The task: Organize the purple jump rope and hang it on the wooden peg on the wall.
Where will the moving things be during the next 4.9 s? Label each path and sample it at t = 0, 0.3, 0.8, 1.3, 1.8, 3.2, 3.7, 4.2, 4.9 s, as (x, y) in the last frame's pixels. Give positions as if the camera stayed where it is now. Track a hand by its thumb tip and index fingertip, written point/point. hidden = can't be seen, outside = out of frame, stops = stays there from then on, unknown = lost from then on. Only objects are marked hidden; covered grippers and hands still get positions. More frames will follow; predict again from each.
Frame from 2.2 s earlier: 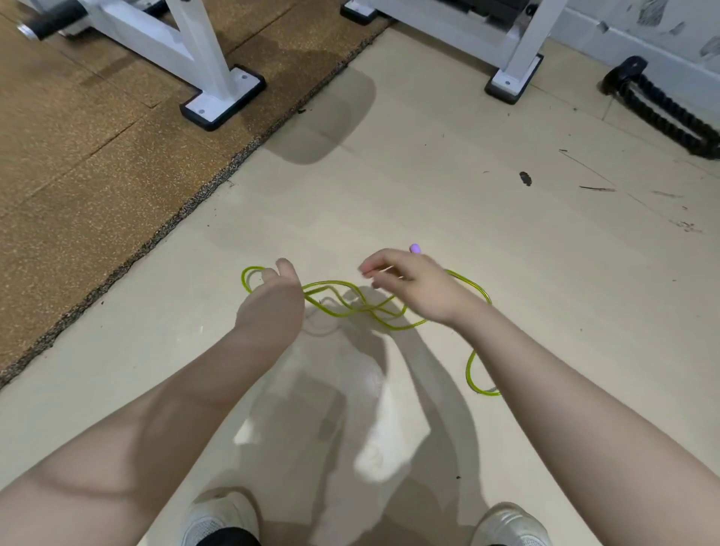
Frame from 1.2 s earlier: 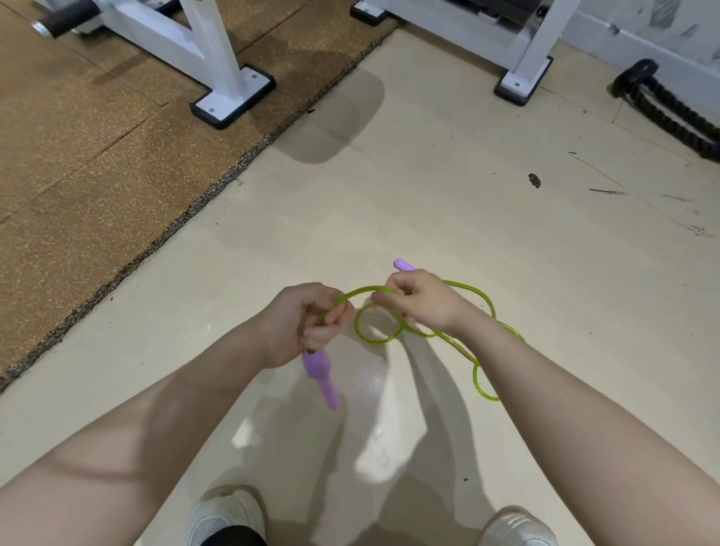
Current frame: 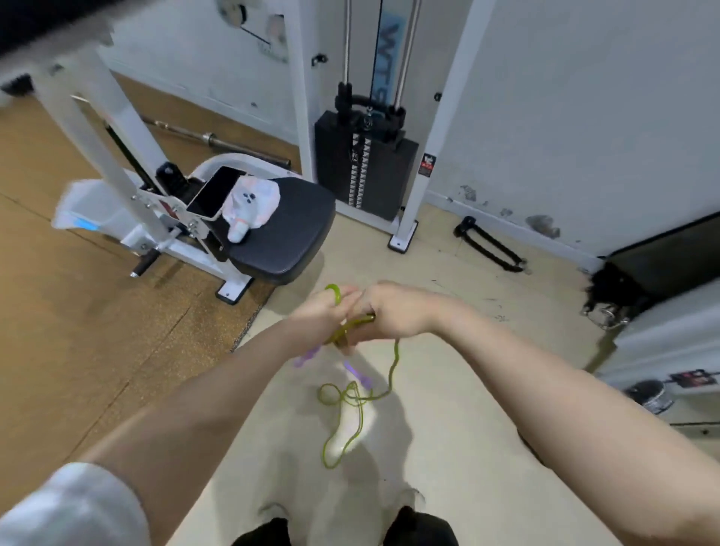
green jump rope with purple handles: (351, 349) (329, 317) (454, 235) (614, 175) (622, 116) (718, 53) (696, 41) outside outside
left hand: (360, 286)/(367, 303) (400, 304)/(409, 355) (521, 170)/(536, 92) (673, 115)/(665, 191) (676, 79)/(681, 63) outside outside/(704, 20) outside outside
right hand: (354, 337)/(351, 344) (357, 207)/(372, 211) (426, 309)/(418, 310) (649, 126)/(671, 108) (603, 184)/(588, 189) outside (719, 86)/(716, 87) outside outside

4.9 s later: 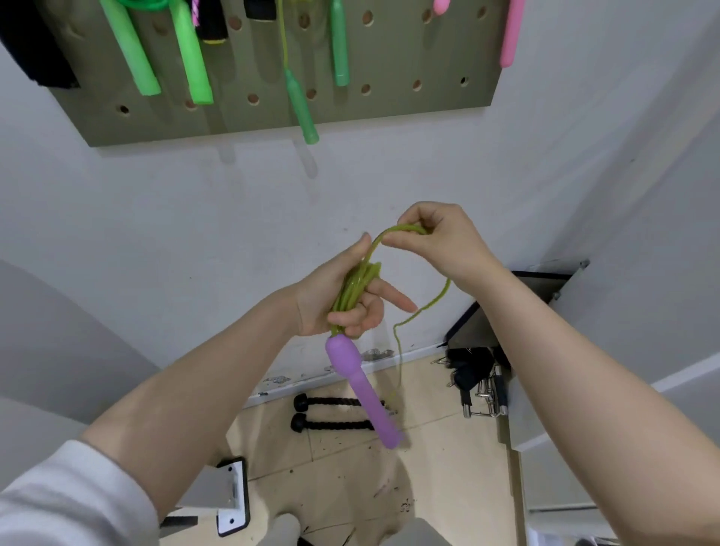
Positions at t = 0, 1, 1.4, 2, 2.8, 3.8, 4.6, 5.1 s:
green jump rope with purple handles: (354, 290) (346, 300) (336, 285) (359, 296) (327, 304) (352, 284) (378, 272) (351, 272)
left hand: (383, 235)/(412, 315) (376, 241)/(383, 330) (350, 233)/(390, 246) (364, 218)/(404, 320) (350, 287)/(337, 332) (380, 237)/(364, 296) (372, 247)/(377, 258) (336, 248)/(336, 262)
right hand: (379, 237)/(397, 237) (359, 281)/(382, 279) (363, 313)/(371, 338) (377, 236)/(389, 241) (370, 281)/(372, 291) (349, 298)/(367, 243) (376, 257)/(373, 261) (390, 255)/(380, 234)

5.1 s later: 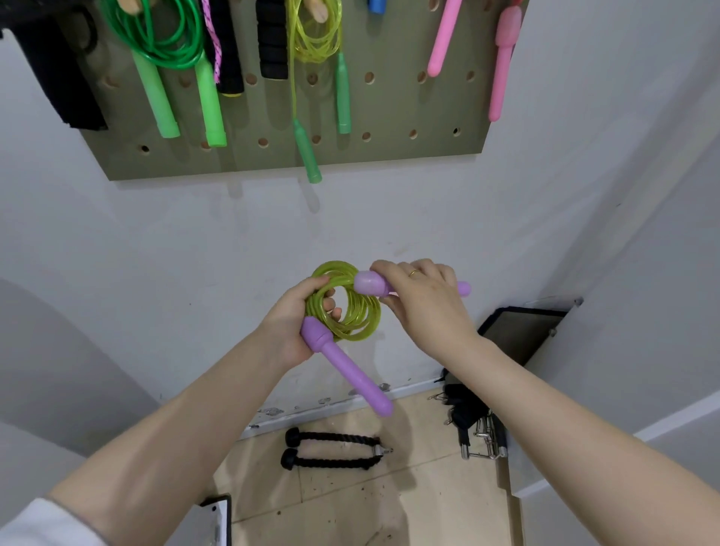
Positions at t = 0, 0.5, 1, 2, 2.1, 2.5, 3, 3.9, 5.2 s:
green jump rope with purple handles: (347, 304) (347, 270) (359, 281) (382, 274) (385, 278) (401, 279) (412, 299) (346, 283) outside
left hand: (333, 281)/(332, 294) (338, 254)/(340, 273) (354, 259)/(366, 261) (389, 269)/(385, 259) (394, 277)/(385, 268) (420, 281)/(406, 240) (403, 290)/(408, 274) (350, 291)/(342, 273) unknown
right hand: (384, 289)/(375, 268) (342, 323)/(306, 313) (362, 276)/(357, 262) (385, 257)/(372, 242) (378, 271)/(377, 255) (417, 256)/(410, 236) (415, 236)/(387, 283) (345, 262)/(352, 241) unknown

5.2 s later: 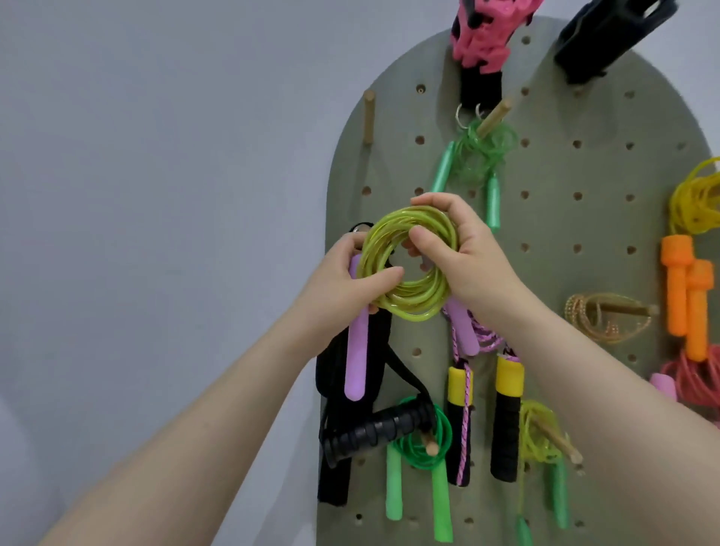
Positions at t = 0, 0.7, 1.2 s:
green jump rope with purple handles: (408, 265) (366, 94) (368, 152)
left hand: (402, 269)/(393, 244) (357, 88)/(347, 84) (362, 142)/(359, 108)
right hand: (409, 228)/(409, 203) (374, 54)/(367, 35) (380, 131)/(385, 94)

